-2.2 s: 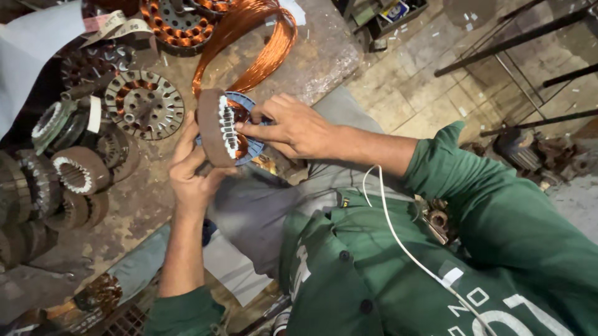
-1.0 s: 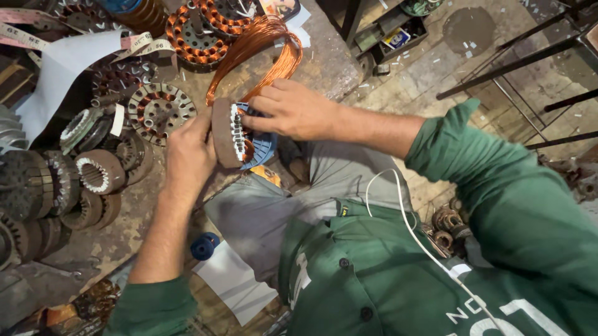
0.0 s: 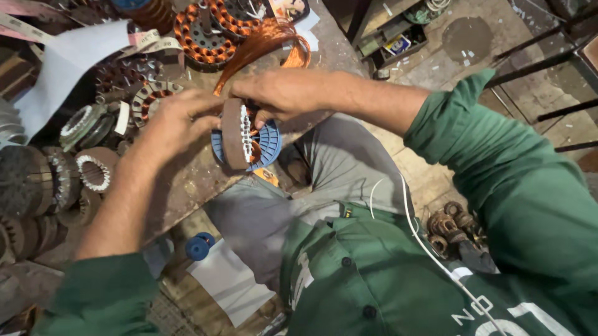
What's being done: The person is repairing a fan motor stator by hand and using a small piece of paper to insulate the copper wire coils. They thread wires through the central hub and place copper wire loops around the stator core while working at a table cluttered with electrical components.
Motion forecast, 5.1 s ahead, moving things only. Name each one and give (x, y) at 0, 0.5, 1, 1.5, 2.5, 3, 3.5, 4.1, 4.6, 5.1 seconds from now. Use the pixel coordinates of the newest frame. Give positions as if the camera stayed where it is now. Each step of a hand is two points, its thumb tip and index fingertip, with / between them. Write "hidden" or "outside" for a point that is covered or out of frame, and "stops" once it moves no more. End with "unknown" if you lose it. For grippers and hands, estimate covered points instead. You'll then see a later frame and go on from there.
brown stator core with white slot liners: (236, 133) (242, 137) (247, 140) (258, 132) (248, 116) (247, 117) (251, 117) (257, 142) (253, 152) (255, 133)
left hand: (219, 125)/(222, 101) (224, 125)/(207, 93) (261, 173)/(243, 150) (239, 105)/(252, 113) (264, 144)/(251, 129) (261, 149)/(246, 135) (264, 150)/(248, 146) (298, 122)/(280, 115) (281, 133)/(263, 123) (269, 164)/(253, 154)
right hand: (256, 129)/(238, 100) (260, 134)/(237, 102) (314, 102)/(310, 87) (301, 164)/(295, 135) (280, 144)/(278, 133) (278, 148)/(270, 127) (281, 145)/(275, 133) (282, 176)/(276, 172) (281, 191)/(276, 175) (284, 161)/(280, 145)

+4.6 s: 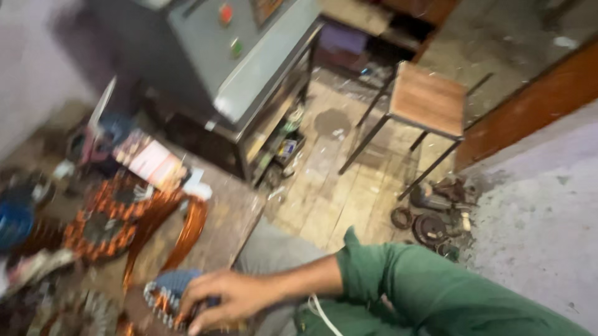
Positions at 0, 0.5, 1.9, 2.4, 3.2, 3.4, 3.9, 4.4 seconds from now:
brown stator core with white slot liners: (157, 308) (154, 288) (158, 291) (160, 291) (161, 287) (164, 287) (165, 282) (163, 282)
left hand: (182, 274)/(161, 273) (178, 310)/(158, 310) (185, 310)/(163, 312) (188, 309)/(165, 312) (181, 316)/(162, 316) (184, 315)/(164, 315) (183, 310)/(165, 308) (183, 311)/(164, 309)
right hand: (197, 332)/(187, 319) (187, 302)/(178, 290) (169, 291)/(175, 286) (159, 275)/(157, 269) (196, 299)/(194, 291) (184, 216)/(186, 219) (155, 225)/(151, 220) (153, 225)/(150, 221)

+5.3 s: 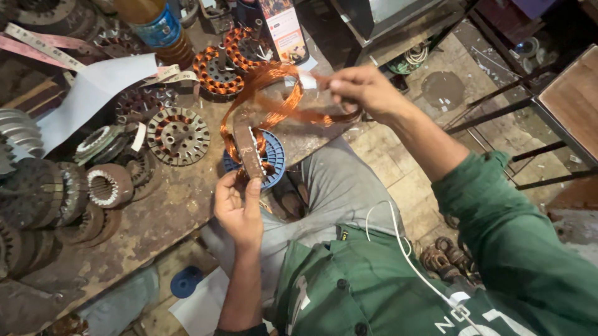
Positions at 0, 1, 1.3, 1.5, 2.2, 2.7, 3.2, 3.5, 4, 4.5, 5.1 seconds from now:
brown stator core with white slot liners: (249, 152) (234, 153) stops
single copper wire coil: (306, 98) (361, 87) (360, 87) (361, 88) (354, 96) (382, 135) (355, 167) (363, 178) (359, 178) (353, 158) (349, 168)
left hand: (255, 182)/(241, 172) (370, 186)/(358, 160) (342, 179)/(341, 171) (322, 187)/(321, 179) (374, 188)/(365, 163) (372, 158)/(360, 142) (373, 205)/(365, 186) (364, 206)/(349, 204) (361, 206)/(342, 200) (310, 154)/(325, 144) (325, 187)/(329, 191)
right hand: (333, 86)/(325, 88) (402, 106)/(387, 104) (401, 107)/(385, 104) (400, 107)/(384, 104) (386, 124)/(374, 123) (371, 163)/(359, 158) (404, 156)/(384, 153) (409, 172)/(387, 166) (417, 155)/(401, 168) (384, 202)/(387, 197) (339, 212)/(316, 184)

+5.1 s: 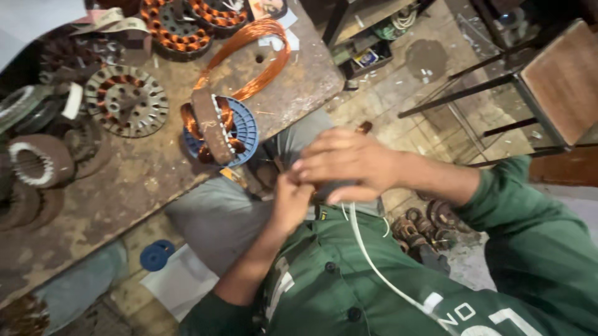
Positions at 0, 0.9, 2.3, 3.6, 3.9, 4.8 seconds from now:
brown stator core with white slot liners: (213, 125) (213, 125) (233, 123) (220, 144) (215, 141) (223, 136)
single copper wire coil: (341, 154) (315, 125) (278, 146) (264, 162) (273, 172) (269, 158)
left hand: (314, 173)/(318, 176) (190, 152)/(186, 145) (235, 129)/(220, 107) (212, 159)/(215, 151) (205, 159)/(210, 150) (201, 128)/(182, 106)
right hand: (331, 203)/(306, 173) (302, 131)/(297, 96) (272, 134)/(260, 125) (276, 143)/(277, 140) (274, 146)/(269, 141) (271, 124)/(267, 121)

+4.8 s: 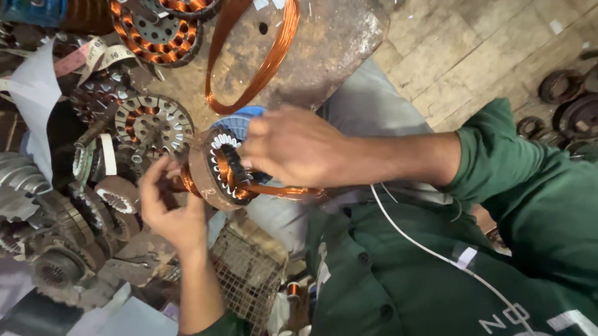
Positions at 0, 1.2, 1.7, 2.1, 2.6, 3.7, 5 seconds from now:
brown stator core with white slot liners: (222, 169) (223, 155) (222, 154) (222, 154) (221, 154) (225, 173) (230, 177)
single copper wire coil: (271, 189) (253, 156) (294, 142) (321, 134) (273, 131) (268, 162) (277, 163)
left hand: (196, 174)/(167, 161) (211, 177)/(206, 169) (293, 96)/(290, 77) (301, 80)/(299, 60) (223, 171)/(214, 157) (215, 180)/(206, 159) (233, 177)/(210, 161)
right hand: (251, 164)/(250, 156) (257, 150)/(243, 136) (256, 174)/(237, 146) (307, 155)/(285, 132) (298, 120)/(277, 90) (261, 177)/(244, 162) (261, 167)/(244, 162)

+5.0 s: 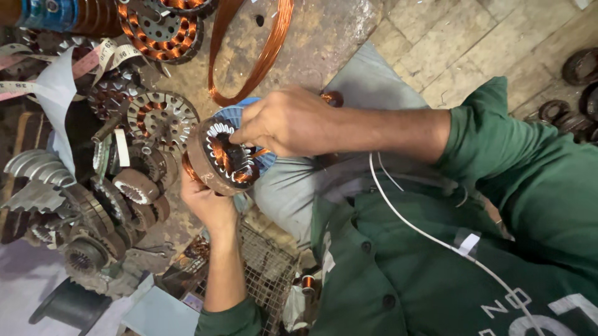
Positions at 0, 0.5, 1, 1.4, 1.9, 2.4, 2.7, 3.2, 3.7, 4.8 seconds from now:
brown stator core with white slot liners: (222, 156) (223, 154) (222, 153) (223, 154) (218, 153) (215, 155) (205, 161) (181, 148) stops
single copper wire coil: (266, 140) (268, 141) (265, 143) (266, 143) (262, 142) (259, 144) (256, 144) (256, 118) stops
small white insulating paper piece: hidden hidden hidden hidden hidden hidden hidden outside outside (258, 199)
left hand: (229, 158)/(206, 143) (219, 159)/(207, 148) (231, 162)/(214, 153) (237, 166)/(213, 148) (224, 159)/(210, 147) (224, 158)/(210, 144) (215, 154)/(172, 122) (196, 182)/(164, 171) (205, 201)/(183, 195) (261, 204)/(246, 195)
right hand: (252, 144)/(234, 141) (257, 139)/(243, 136) (258, 138)/(247, 132) (254, 139)/(248, 128) (260, 137)/(247, 125) (263, 139)/(246, 131) (245, 118)/(236, 99) outside outside (269, 201)/(251, 191)

